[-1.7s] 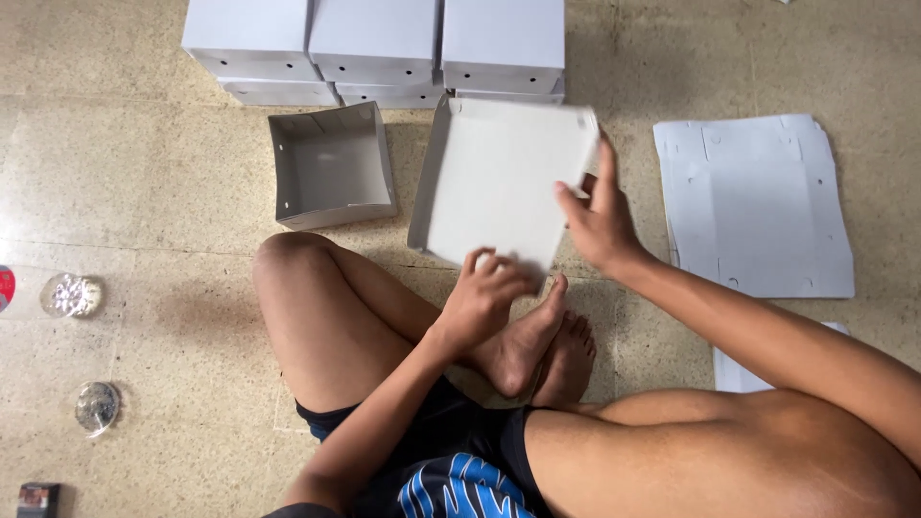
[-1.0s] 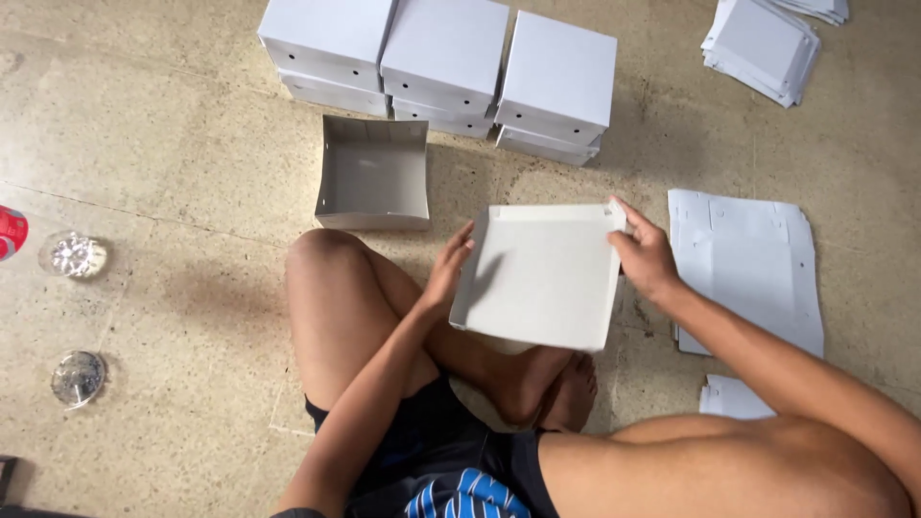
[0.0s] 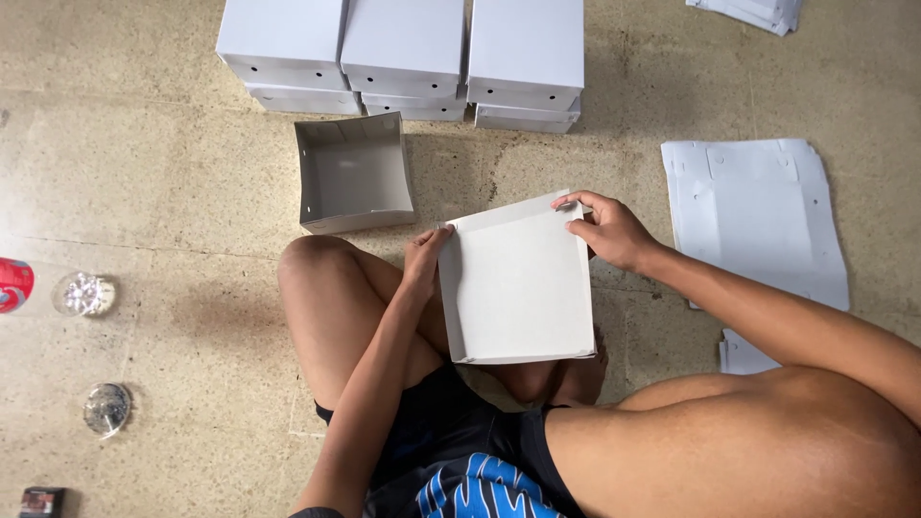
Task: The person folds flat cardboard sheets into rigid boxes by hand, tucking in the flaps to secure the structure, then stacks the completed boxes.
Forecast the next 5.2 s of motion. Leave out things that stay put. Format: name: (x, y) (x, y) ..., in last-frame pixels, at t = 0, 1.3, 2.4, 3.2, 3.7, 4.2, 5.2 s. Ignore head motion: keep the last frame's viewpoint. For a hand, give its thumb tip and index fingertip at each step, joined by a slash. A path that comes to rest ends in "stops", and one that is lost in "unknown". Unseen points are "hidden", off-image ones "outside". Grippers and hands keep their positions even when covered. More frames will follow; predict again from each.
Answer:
shallow white cardboard box lid: (518, 281) (513, 280) (482, 282) (479, 279) (482, 272) (477, 269) (484, 276)
left hand: (447, 229)/(449, 236) (433, 225)/(443, 219) (435, 234)/(450, 229) (414, 272)/(430, 271) (414, 275)/(429, 277) (413, 276)/(429, 280) (450, 228)/(464, 240)
right hand: (574, 225)/(559, 204) (581, 193)/(566, 184) (558, 205)/(553, 220) (553, 201)/(540, 218) (564, 192)/(546, 208) (559, 199)/(536, 208) (559, 200)/(550, 217)

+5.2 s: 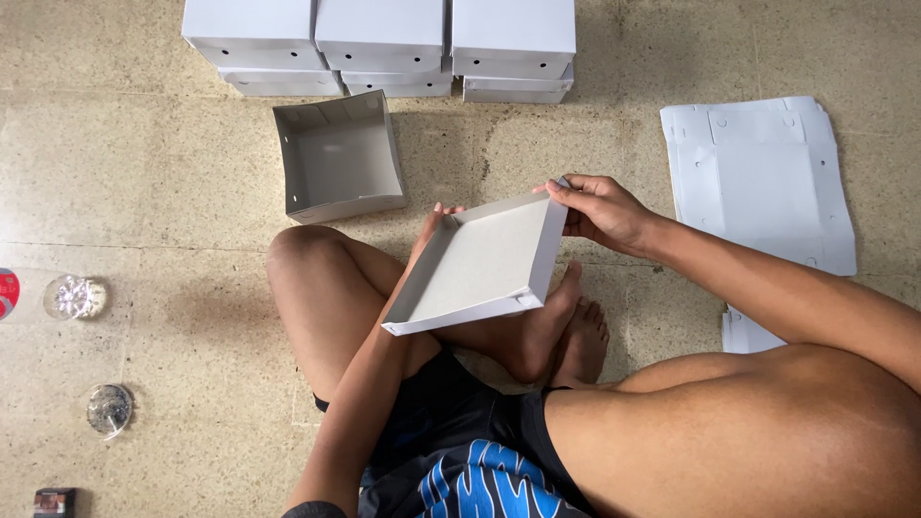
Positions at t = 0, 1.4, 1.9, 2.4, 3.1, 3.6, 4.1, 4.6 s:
shallow white cardboard box lid: (479, 262) (482, 269) (483, 266) (532, 195) (523, 165) (530, 178) (525, 184) (511, 194)
left hand: (443, 214)/(458, 225) (451, 212)/(464, 227) (443, 210)/(457, 220) (398, 207)/(401, 197) (499, 250)/(507, 244) (500, 259)/(505, 255) (556, 242)/(552, 219) (553, 254)/(555, 247)
right hand: (551, 179)/(543, 197) (551, 183)/(546, 201) (553, 182)/(550, 203) (588, 168)/(597, 159) (562, 218)/(576, 179) (558, 210)/(563, 202) (546, 219)/(552, 211) (548, 236)/(553, 212)

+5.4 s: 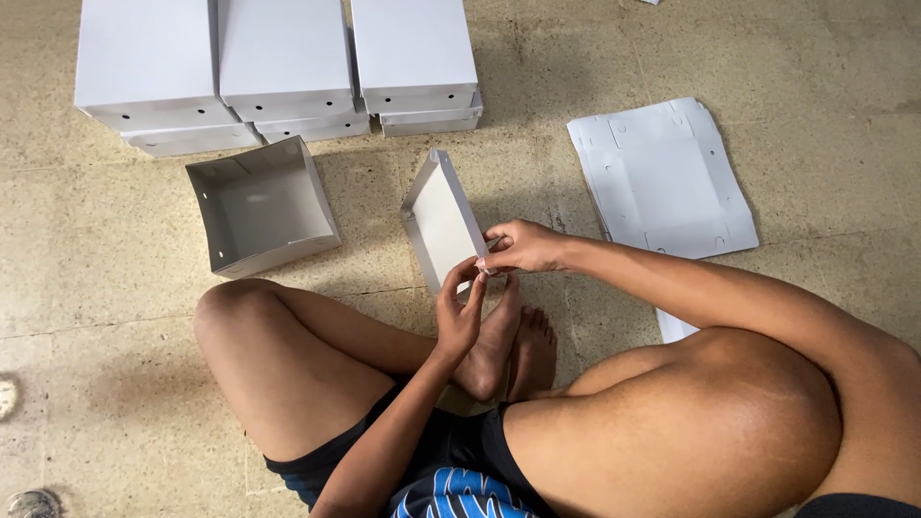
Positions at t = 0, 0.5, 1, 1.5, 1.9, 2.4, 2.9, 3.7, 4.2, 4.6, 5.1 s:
left hand: (485, 276)/(481, 256) (487, 278)/(482, 260) (490, 280)/(485, 263) (490, 282)/(485, 262) (481, 280)/(482, 272) (485, 277)/(485, 277) (481, 278)/(484, 282) (494, 290)/(490, 285) (493, 286)/(495, 283) (484, 286)/(491, 280) (490, 283)/(492, 274)
right hand: (481, 266)/(479, 245) (486, 271)/(501, 270) (488, 274)/(493, 269) (489, 279)/(499, 275) (489, 279)/(491, 277) (492, 274)/(493, 273) (489, 282)/(492, 278) (490, 279)/(501, 279) (494, 281)/(502, 278) stops

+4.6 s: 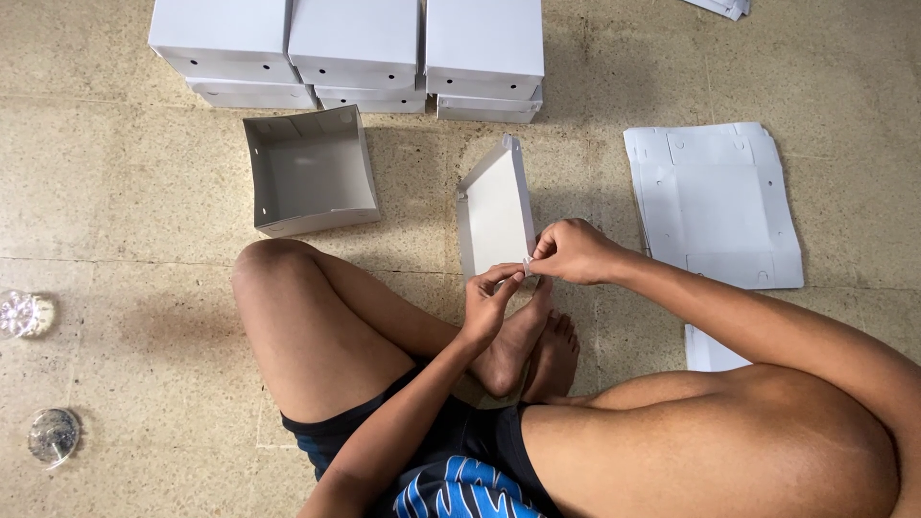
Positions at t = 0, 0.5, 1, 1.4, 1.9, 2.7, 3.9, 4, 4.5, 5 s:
shallow white cardboard box lid: (495, 211) (485, 213) (471, 214) stops
right hand: (530, 274)/(543, 271) (528, 271)/(538, 266) (526, 266)/(532, 266) (525, 268)/(518, 265) (529, 268)/(522, 265) (536, 267)/(525, 262) (531, 269)/(513, 237) (531, 267)/(514, 233) (533, 269)/(514, 230) (534, 270)/(515, 222)

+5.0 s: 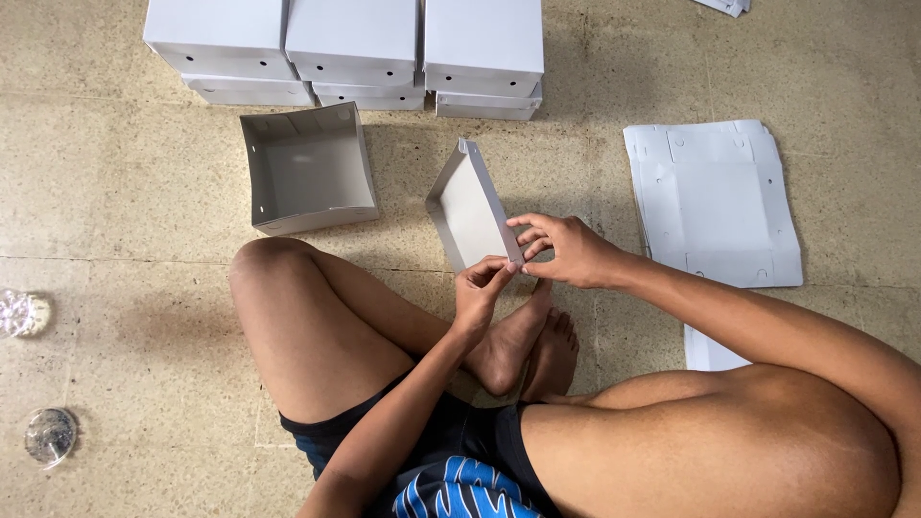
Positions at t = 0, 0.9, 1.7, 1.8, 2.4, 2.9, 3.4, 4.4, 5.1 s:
shallow white cardboard box lid: (472, 211) (484, 226) (514, 227) (513, 229) (497, 253) (491, 286) (492, 289) (485, 286) (482, 285)
left hand: (517, 267)/(519, 268) (534, 287)/(531, 287) (545, 309)/(539, 306) (546, 311)/(540, 307) (532, 289)/(532, 275) (505, 273)/(474, 232) (492, 263)/(487, 246) (483, 258)/(474, 242) (487, 257)/(473, 252)
right hand: (532, 270)/(513, 222) (529, 251)/(520, 212) (526, 226)/(544, 151) (526, 228)/(536, 158) (520, 236)/(530, 184) (507, 281)/(492, 227) (501, 294)/(479, 241) (504, 266)/(490, 232) (502, 261)/(493, 248)

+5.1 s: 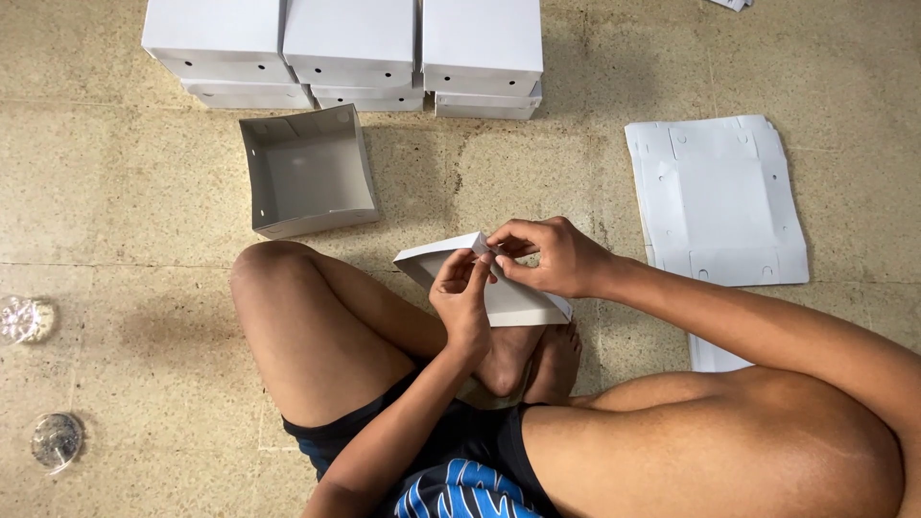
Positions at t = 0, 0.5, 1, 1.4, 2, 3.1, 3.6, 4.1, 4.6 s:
shallow white cardboard box lid: (484, 283) (479, 282) (478, 283) (478, 283) (479, 284) (463, 270) (455, 270) stops
right hand: (503, 259)/(494, 246) (504, 257)/(495, 243) (503, 249)/(501, 246) (503, 248)/(500, 246) (501, 255)/(496, 254) (495, 253)/(490, 248) (499, 254)/(489, 249) (499, 263)/(483, 262) (499, 263)/(480, 248)

